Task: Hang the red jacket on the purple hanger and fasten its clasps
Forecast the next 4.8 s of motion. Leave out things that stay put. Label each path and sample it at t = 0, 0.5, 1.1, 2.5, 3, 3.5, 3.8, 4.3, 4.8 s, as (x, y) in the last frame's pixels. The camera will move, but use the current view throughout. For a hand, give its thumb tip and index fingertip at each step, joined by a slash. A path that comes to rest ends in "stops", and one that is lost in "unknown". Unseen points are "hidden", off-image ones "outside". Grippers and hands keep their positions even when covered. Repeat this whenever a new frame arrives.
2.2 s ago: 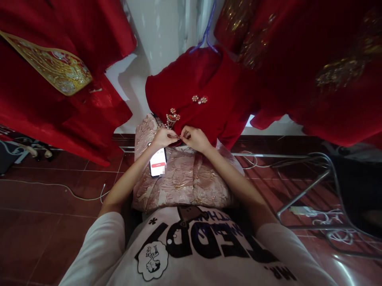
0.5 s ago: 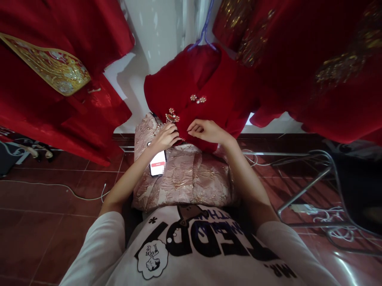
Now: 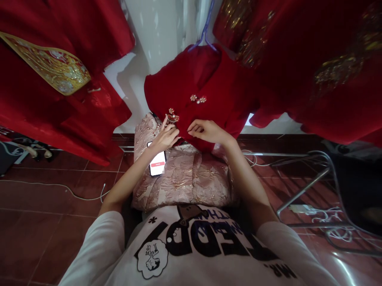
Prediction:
red jacket with clasps: (199, 95) (199, 96) (200, 97) (198, 79) (202, 80) (195, 98) (152, 123) stops
pink brocade dress: (184, 174) (184, 174) (184, 174) (184, 174) (190, 162) stops
left hand: (178, 136)/(177, 140) (175, 121)/(175, 118) (183, 114)/(183, 113) unknown
right hand: (189, 133)/(188, 132) (190, 132)/(189, 131) (190, 134)/(190, 133) (208, 89)/(221, 84) (231, 88)/(240, 84) (244, 87)/(242, 87) (247, 85)/(240, 82) (258, 102)/(251, 99) (243, 113)/(246, 98)

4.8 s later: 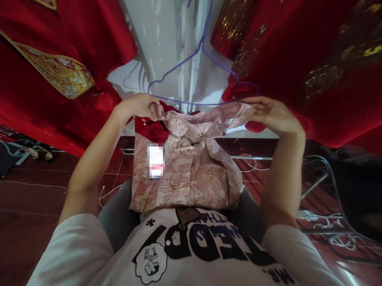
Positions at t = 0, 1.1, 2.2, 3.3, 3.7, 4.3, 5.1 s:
red jacket with clasps: (152, 130) (152, 130) (152, 130) (152, 130) (152, 127) (145, 115) (163, 93)
left hand: (160, 116)/(159, 114) (182, 123)/(182, 124) (137, 95)/(138, 103) (158, 82)/(160, 84) (151, 103)/(147, 102) (141, 80)/(134, 91) (175, 63)/(165, 72)
right hand: (240, 117)/(243, 104) (267, 103)/(266, 101) (238, 79)/(238, 80) (237, 80)/(238, 82) (236, 80)/(237, 82) (237, 80)/(238, 82) (187, 87)/(182, 86)

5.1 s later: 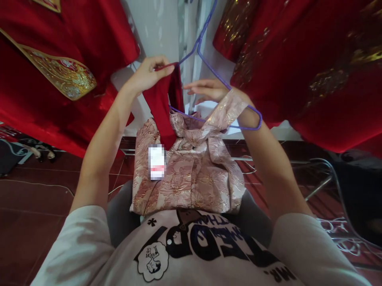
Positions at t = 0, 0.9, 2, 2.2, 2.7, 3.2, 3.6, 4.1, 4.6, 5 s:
red jacket with clasps: (164, 97) (184, 98) (196, 98) (193, 98) (198, 105) (198, 103) (198, 97) (198, 100) stops
purple hanger: (196, 49) (204, 48) stops
pink brocade dress: (189, 165) (188, 165) (185, 179) stops
left hand: (177, 66)/(166, 74) (175, 79)/(166, 86) (175, 82)/(170, 91) (178, 91)/(172, 90) (197, 101)/(196, 99) (187, 116)/(190, 110) (172, 122)/(173, 117) (194, 104)/(192, 102) (191, 107)/(188, 104) (194, 112)/(195, 108)
right hand: (189, 90)/(183, 88) (242, 95)/(242, 90) (209, 81)/(208, 79) (201, 80)/(200, 77) (197, 93)/(197, 93) (191, 105)/(197, 98) (217, 102)/(220, 108) (192, 103)/(198, 105) (193, 107)/(195, 98) (196, 106)/(196, 99)

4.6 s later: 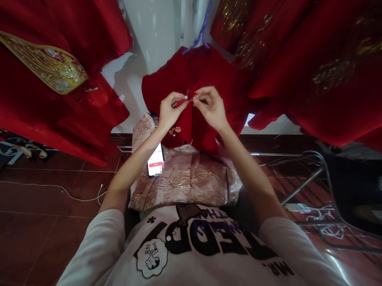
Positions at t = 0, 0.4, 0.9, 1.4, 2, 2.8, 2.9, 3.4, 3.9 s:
left hand: (189, 101)/(186, 98) (192, 106)/(193, 102) (193, 105)/(192, 105) (194, 108)/(197, 103) (164, 116)/(168, 114) (169, 121)/(173, 114) stops
right hand: (191, 100)/(193, 92) (194, 100)/(194, 92) (192, 103)/(196, 92) (192, 104)/(196, 86) (225, 107)/(231, 98) (179, 120)/(181, 115) stops

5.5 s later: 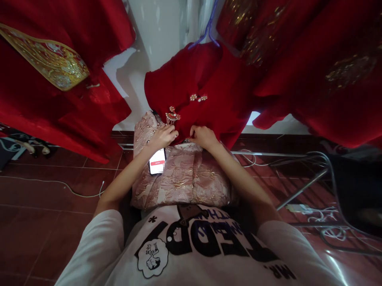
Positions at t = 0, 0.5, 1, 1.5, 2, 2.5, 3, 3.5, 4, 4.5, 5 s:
left hand: (174, 135)/(176, 138) (176, 140)/(177, 137) (175, 138)/(177, 137) (169, 135)/(174, 130) (178, 139)/(179, 135) (178, 135)/(179, 138) (179, 137)/(179, 138) (179, 136)/(176, 139) (172, 116)/(174, 116) (174, 113)/(175, 114) (175, 95)/(178, 106)
right hand: (191, 140)/(191, 137) (182, 138)/(187, 132) (181, 135)/(184, 132) (186, 130)/(190, 127) (192, 118)/(198, 118) (192, 117)/(198, 118) (191, 119)/(196, 119) (191, 120)/(197, 119) stops

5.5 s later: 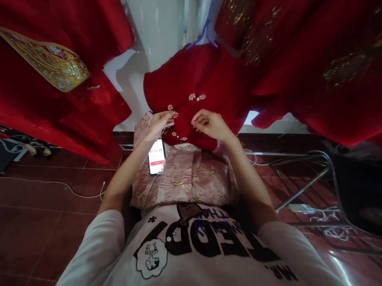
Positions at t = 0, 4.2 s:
red jacket with clasps: (199, 95) (154, 125)
pink brocade dress: (184, 173) (188, 158)
left hand: (173, 112)/(175, 114) (156, 113)/(155, 96)

